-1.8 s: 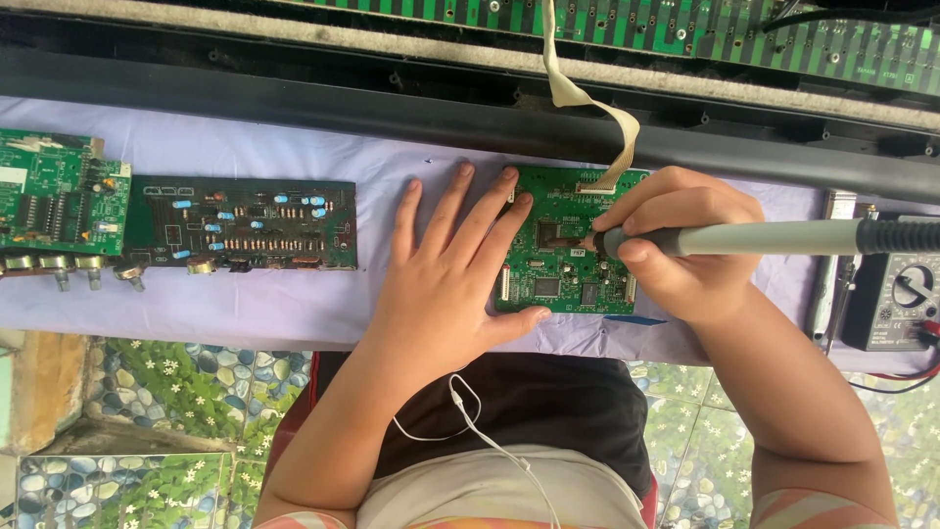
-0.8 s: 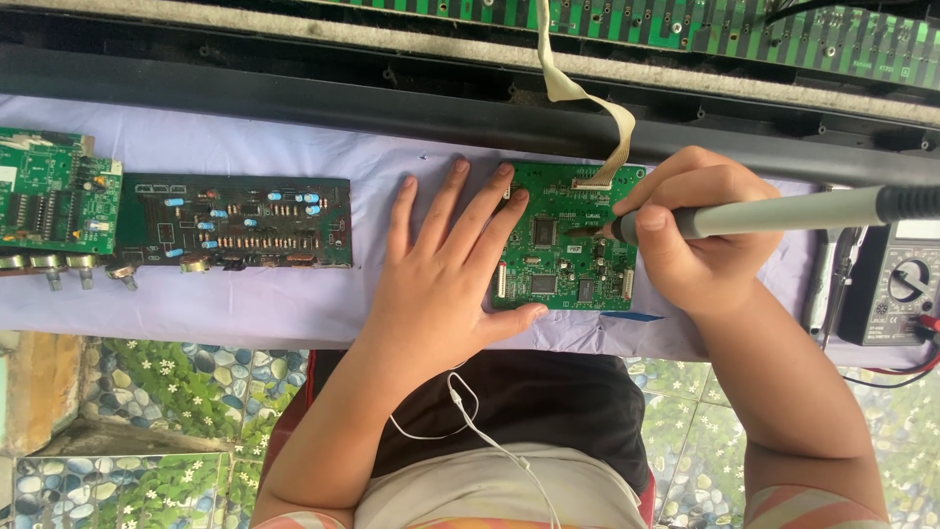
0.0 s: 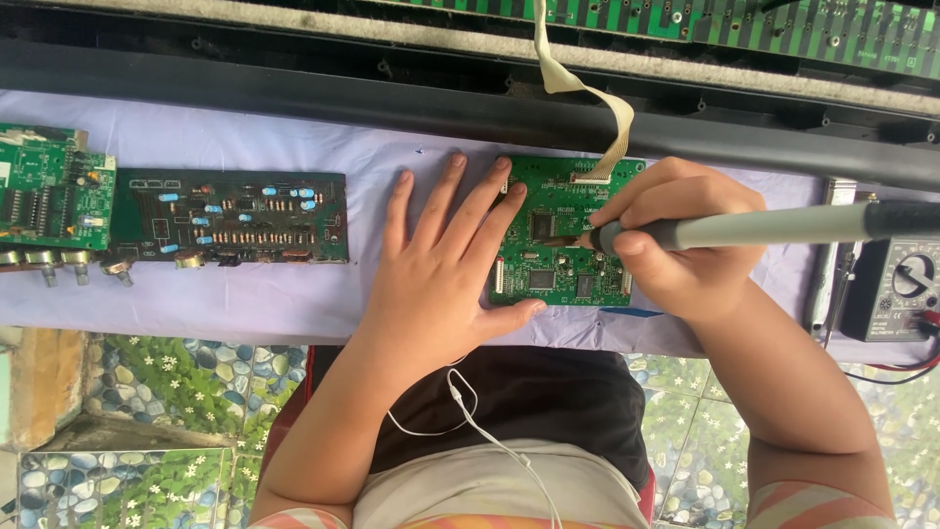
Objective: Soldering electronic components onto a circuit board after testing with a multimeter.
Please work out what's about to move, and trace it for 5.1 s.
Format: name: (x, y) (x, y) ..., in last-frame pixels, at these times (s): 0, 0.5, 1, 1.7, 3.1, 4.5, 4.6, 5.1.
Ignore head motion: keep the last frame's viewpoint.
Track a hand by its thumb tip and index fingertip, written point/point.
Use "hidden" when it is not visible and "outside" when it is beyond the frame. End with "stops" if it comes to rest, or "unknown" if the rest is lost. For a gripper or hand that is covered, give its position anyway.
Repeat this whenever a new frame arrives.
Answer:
soldering iron with pale gray handle: (742, 229) (743, 232) (723, 230) (712, 272) (683, 239) (686, 237) (691, 230) (695, 236)
right hand: (620, 236)/(628, 219) (629, 245)/(629, 219) (609, 249)/(614, 230) (601, 269)/(608, 256) (581, 278)/(583, 262) (584, 273)/(586, 258) (589, 262)/(588, 250) (592, 269)/(594, 255)

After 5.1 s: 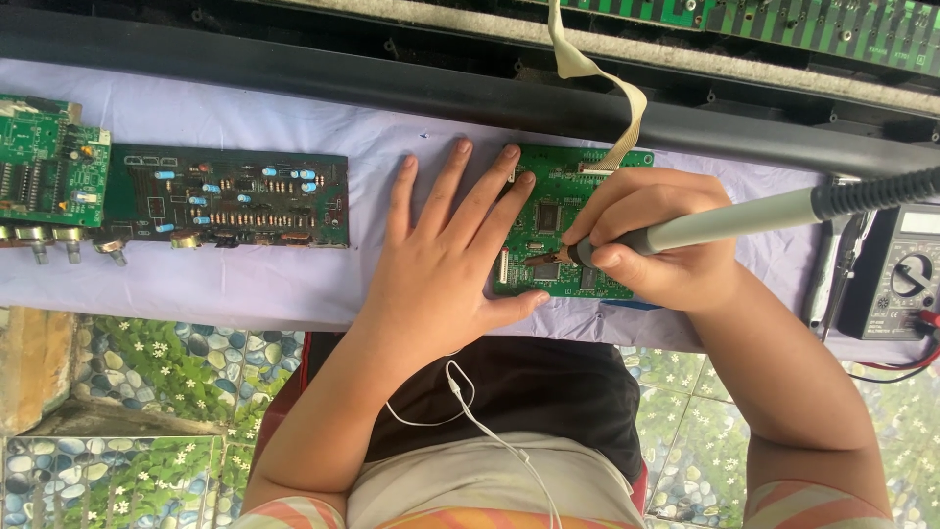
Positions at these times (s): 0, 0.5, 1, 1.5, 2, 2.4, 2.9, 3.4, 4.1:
soldering iron with pale gray handle: (705, 225) (692, 229) (700, 224) (685, 216) (688, 220) (715, 203) (696, 204) (697, 207) (708, 195)
right hand: (599, 257)/(600, 243) (587, 270)/(592, 256) (587, 261)/(598, 246) (576, 265)/(585, 246) (579, 266)/(588, 247) (602, 243)/(607, 228) (592, 253)/(594, 233) (589, 254)/(599, 233) (603, 243)/(607, 221)

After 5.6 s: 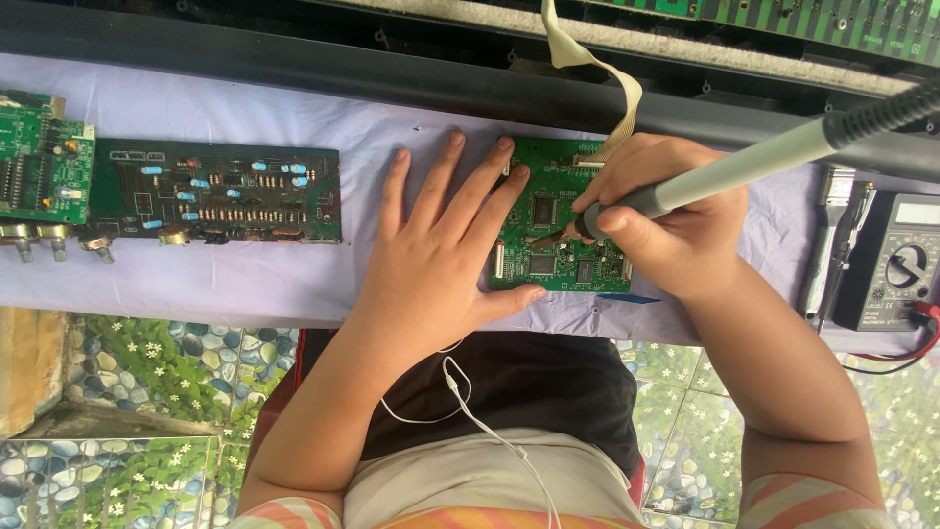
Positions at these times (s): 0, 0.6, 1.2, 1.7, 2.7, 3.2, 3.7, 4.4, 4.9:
soldering iron with pale gray handle: (717, 176) (730, 178) (724, 223) (724, 238) (730, 212) (739, 207) (734, 200) (757, 188) (774, 188)
right hand: (603, 215)/(610, 199) (613, 214)/(615, 194) (602, 254)/(610, 225) (603, 257)/(613, 232) (609, 232)/(614, 217) (619, 220)/(623, 210) (611, 211)/(618, 195) (637, 195)/(642, 194) (654, 176)/(662, 184)

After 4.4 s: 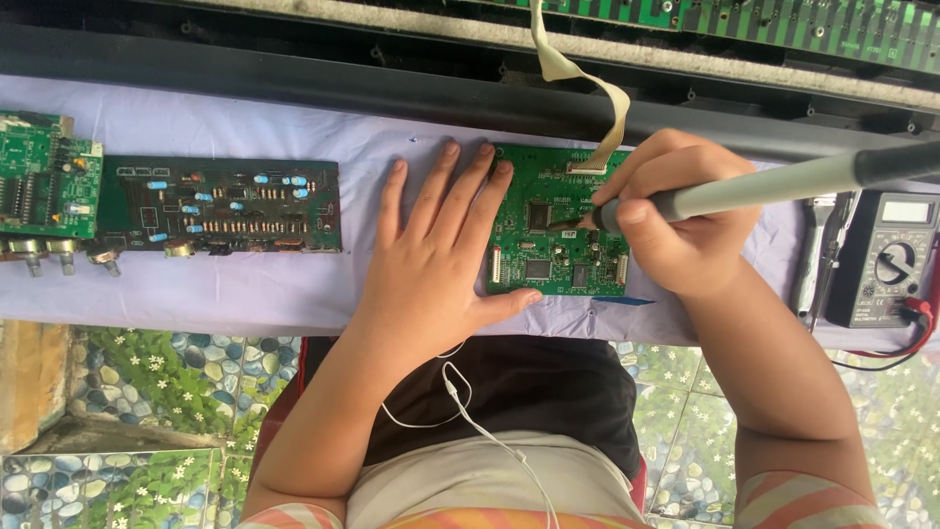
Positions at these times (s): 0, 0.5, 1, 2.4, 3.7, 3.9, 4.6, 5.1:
soldering iron with pale gray handle: (737, 191) (753, 190) (743, 223) (824, 194) (826, 177) (825, 170) (845, 165) (831, 168)
right hand: (623, 199)/(630, 198) (639, 182)/(648, 188) (625, 210)/(634, 208) (721, 174)/(719, 161) (737, 142)/(723, 160) (722, 138)/(715, 148) (753, 131)/(734, 148) (727, 139)/(720, 154)

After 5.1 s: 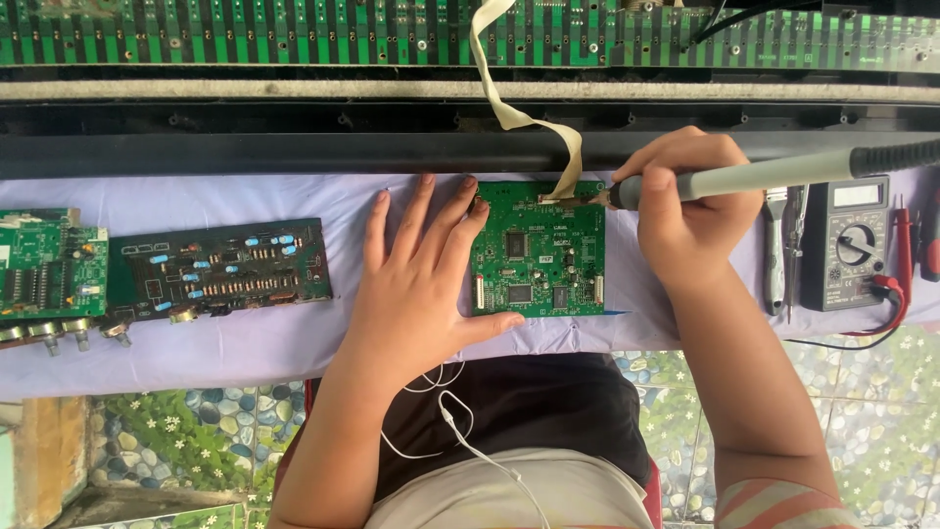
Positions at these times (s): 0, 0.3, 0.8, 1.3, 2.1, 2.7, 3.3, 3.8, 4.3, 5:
soldering iron with pale gray handle: (749, 176) (748, 184) (753, 172) (748, 172) (806, 150) (766, 128) (775, 122) (780, 130) (767, 143) (744, 161)
right hand: (655, 162)/(656, 173) (657, 172)/(655, 177) (666, 151)/(666, 172) (652, 156)/(655, 170) (737, 116)/(717, 155) (667, 112)/(664, 141) (689, 105)/(681, 142) (701, 110)/(687, 144) (685, 137)/(669, 171) (664, 169)/(649, 195)

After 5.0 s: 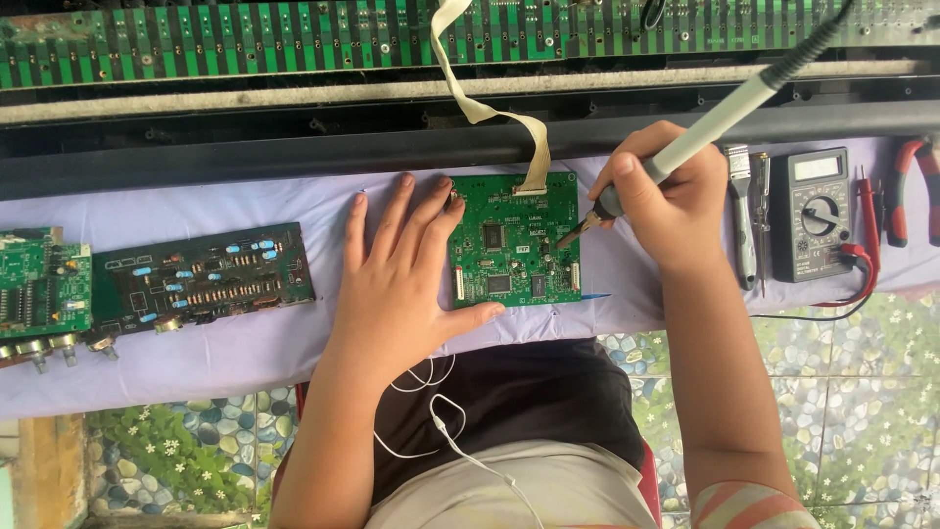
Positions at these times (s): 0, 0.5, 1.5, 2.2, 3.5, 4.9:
soldering iron with pale gray handle: (695, 138) (696, 139) (682, 149) (688, 143) (685, 181) (672, 165)
right hand: (620, 150)/(611, 177) (618, 157)/(608, 183) (606, 180)/(600, 198) (613, 166)/(605, 191) (600, 216)/(605, 218) (605, 214)/(596, 215)

